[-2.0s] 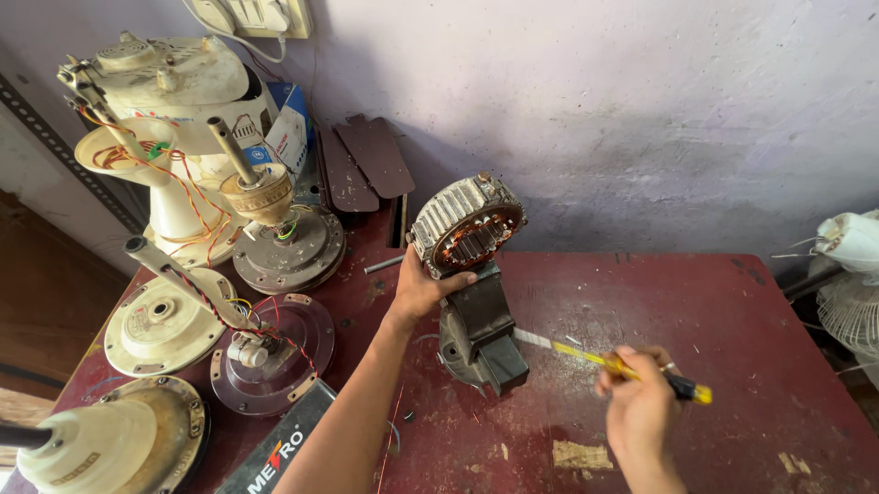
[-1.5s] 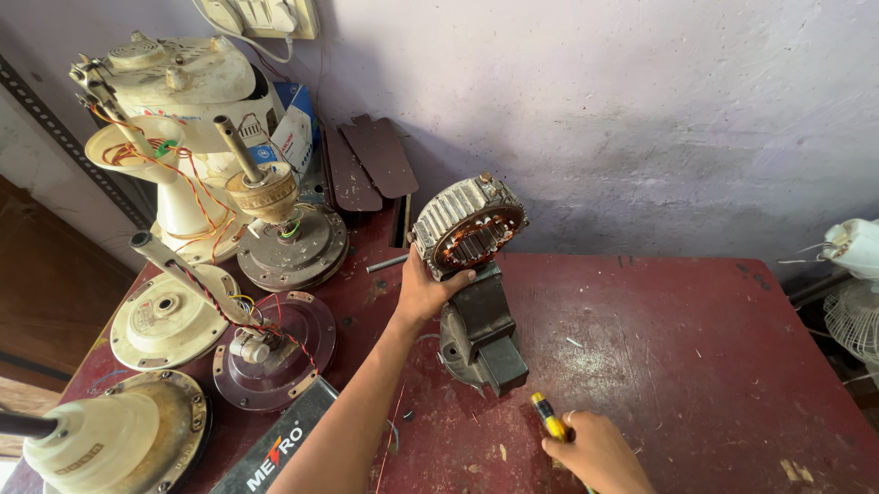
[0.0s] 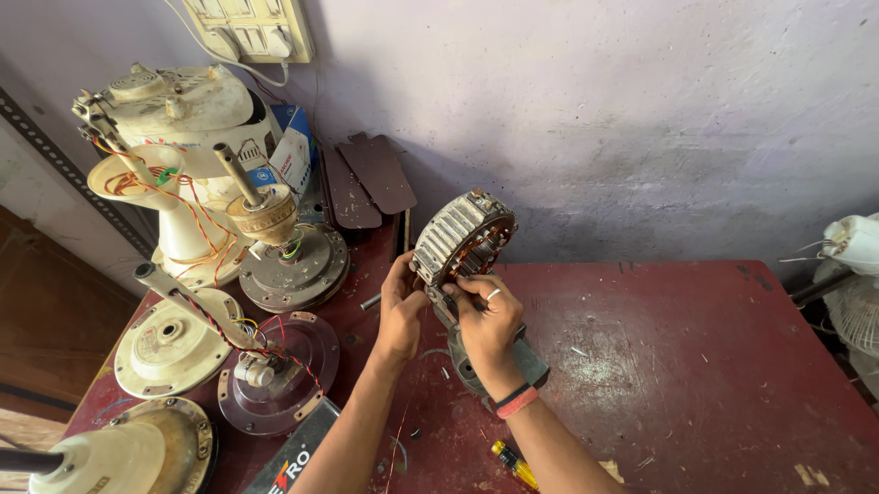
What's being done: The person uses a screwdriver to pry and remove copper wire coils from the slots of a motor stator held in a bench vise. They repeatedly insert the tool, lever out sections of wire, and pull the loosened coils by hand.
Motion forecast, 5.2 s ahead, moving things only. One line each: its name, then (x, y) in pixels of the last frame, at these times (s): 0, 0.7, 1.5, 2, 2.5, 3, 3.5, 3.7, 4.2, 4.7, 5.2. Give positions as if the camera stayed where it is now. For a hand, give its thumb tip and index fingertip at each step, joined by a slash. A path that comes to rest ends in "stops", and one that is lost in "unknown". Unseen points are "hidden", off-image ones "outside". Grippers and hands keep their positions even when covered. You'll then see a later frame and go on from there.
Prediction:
ribbed motor stator with copper coils: (463, 240) (453, 242) (456, 257) stops
dark metal bench vise: (468, 336) (460, 312) (448, 329) (481, 335) (466, 343) (448, 341) stops
long strand of copper wire: hidden hidden (442, 370) (481, 349) (462, 352) (461, 362) (408, 479) (425, 462) (476, 411) (464, 399) (445, 412)
left hand: (426, 295)/(428, 253) (402, 327)/(389, 329) (446, 357)/(419, 328) (485, 395)/(460, 342) (469, 409)/(441, 347) (431, 395)/(433, 352) (450, 340)/(465, 315) (455, 340)/(465, 316) (456, 319)/(456, 306) (451, 293)/(443, 299) (374, 260)/(389, 264)
right hand: (452, 286)/(456, 280) (478, 320)/(493, 272) (478, 353)/(484, 331) (490, 343)/(508, 313) (476, 355)/(494, 344) (470, 370)/(475, 364) (406, 454)/(405, 459) (438, 460)/(429, 465) (490, 303)/(490, 305) (474, 315)/(487, 303) (466, 308)/(470, 299)

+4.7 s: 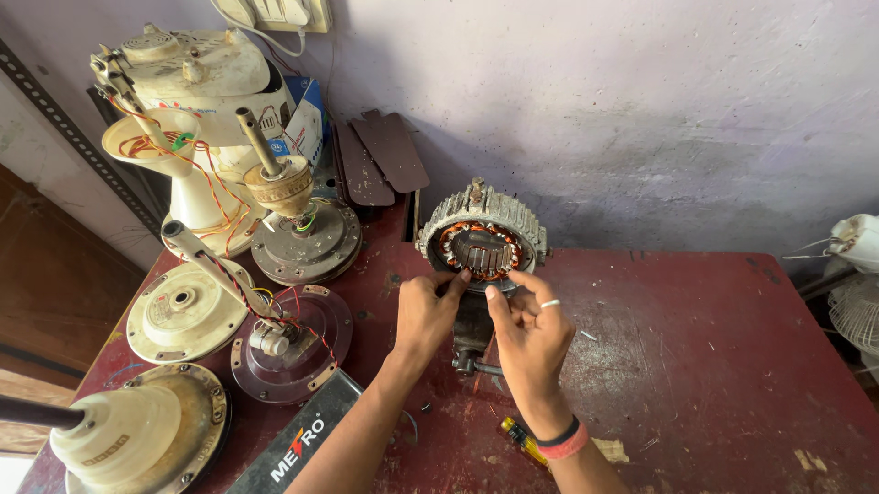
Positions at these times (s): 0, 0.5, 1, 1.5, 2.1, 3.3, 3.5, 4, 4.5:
long strand of copper wire: (479, 373) (461, 385) (447, 389) (444, 385) (441, 381) (446, 375) stops
left hand: (468, 271)/(458, 276) (392, 235)/(405, 240) (409, 182)/(463, 228) (434, 177)/(473, 225) (442, 170)/(478, 221) (459, 217)/(473, 225) (464, 235)/(478, 226) (465, 240)/(479, 220) (473, 225)/(487, 221)
right hand: (492, 292)/(505, 281) (484, 285)/(488, 276) (469, 262)/(474, 254) (458, 268)/(468, 256) (451, 276)/(455, 276) (470, 286)/(469, 291) (470, 284)/(469, 289) (468, 287)/(467, 293) (469, 292)/(463, 303)

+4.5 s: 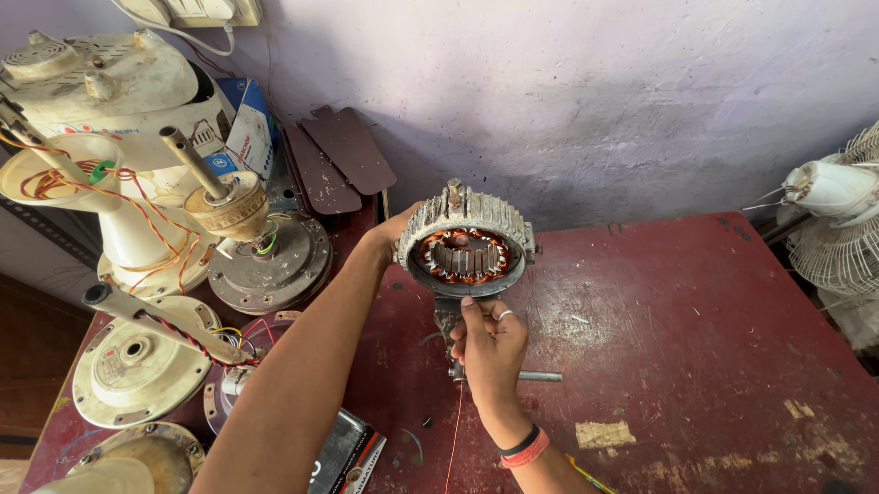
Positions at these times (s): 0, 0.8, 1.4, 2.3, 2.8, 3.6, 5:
long strand of copper wire: (460, 395) (476, 418) (473, 348) (470, 338) (470, 338) (480, 371) (487, 358)
left hand: (457, 224)/(470, 217) (415, 242)/(438, 205) (468, 287)/(459, 245) (457, 274)/(444, 247) (466, 288)/(455, 251) (466, 293)/(429, 281) (482, 289)/(478, 289)
right hand: (467, 300)/(461, 312) (474, 326)/(472, 341) (465, 396)/(467, 418) (468, 273)/(477, 241) (479, 285)/(482, 255) (479, 279)/(472, 246) (475, 278)/(473, 249)

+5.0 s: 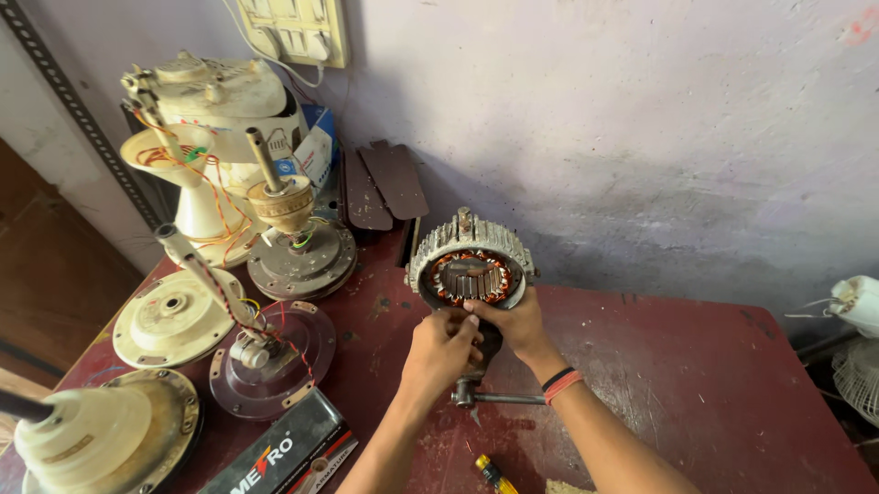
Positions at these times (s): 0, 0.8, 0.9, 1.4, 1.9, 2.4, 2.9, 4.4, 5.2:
long strand of copper wire: (460, 377) (464, 354) (465, 355) (468, 363) (457, 392) (450, 367) (432, 427) (450, 409) (474, 393)
left hand: (474, 315)/(472, 317) (479, 326)/(479, 326) (479, 325)/(479, 325) (457, 401)/(463, 396) (480, 321)/(466, 319) (429, 397)/(445, 395) (479, 339)/(462, 332) (470, 361)/(455, 352) outside

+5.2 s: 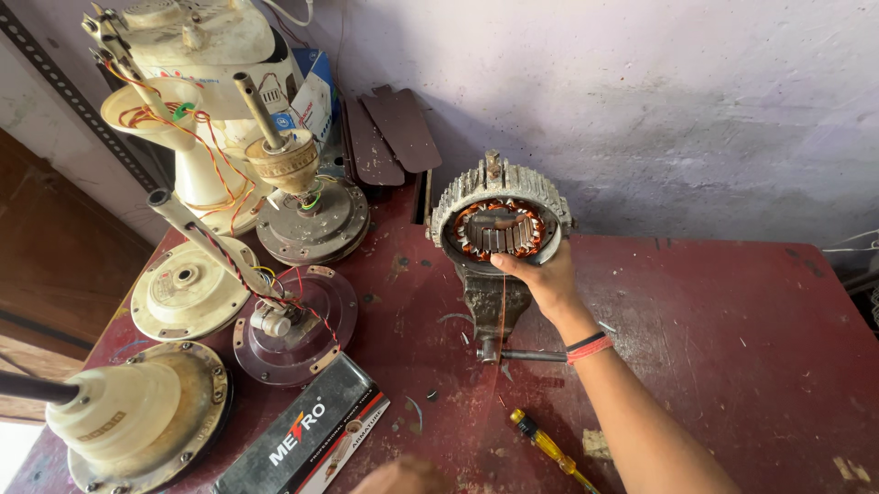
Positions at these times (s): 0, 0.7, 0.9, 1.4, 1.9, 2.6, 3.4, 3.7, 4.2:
long strand of copper wire: (500, 350) (486, 376) (501, 401) (494, 373) (504, 297) (486, 332) (477, 356) (487, 342) (472, 345)
left hand: (438, 478)/(455, 454) (491, 291)/(502, 265) (494, 292)/(500, 268) (492, 278)/(487, 270) (484, 260)/(479, 264) (485, 259)/(476, 263) (484, 258)/(421, 210) (481, 259)/(447, 204) (484, 260)/(468, 209)
right hand: (496, 260)/(508, 223) (496, 354)/(505, 333) (492, 371)/(493, 359) (509, 265)/(510, 269) (492, 322)/(498, 312) (494, 303)/(486, 330) (497, 281)/(483, 308) (503, 257)/(488, 281) (498, 238)/(496, 266)

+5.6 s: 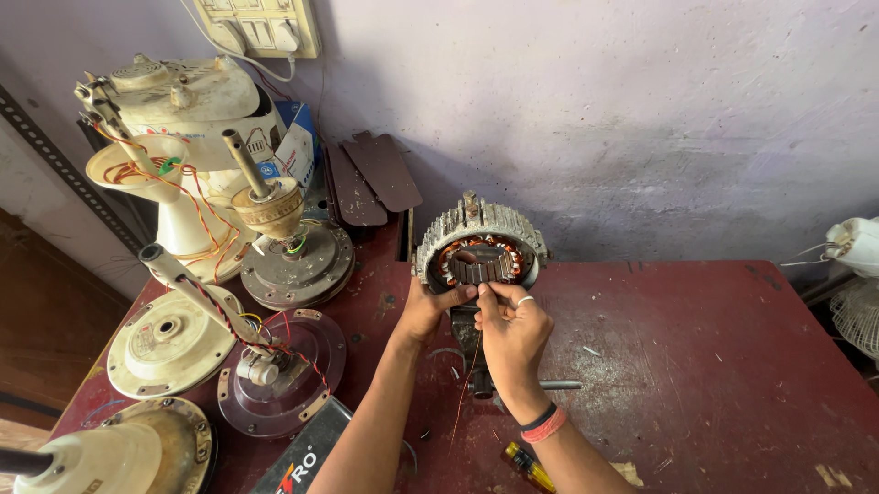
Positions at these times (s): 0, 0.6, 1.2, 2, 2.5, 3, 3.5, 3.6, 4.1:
long strand of copper wire: (470, 373) (474, 376) (486, 322) (473, 344) stops
right hand: (481, 287)/(484, 284) (485, 296)/(486, 290) (485, 323)/(487, 316) (489, 284)/(507, 233) (484, 290)/(490, 253) (482, 292)/(488, 256) stops

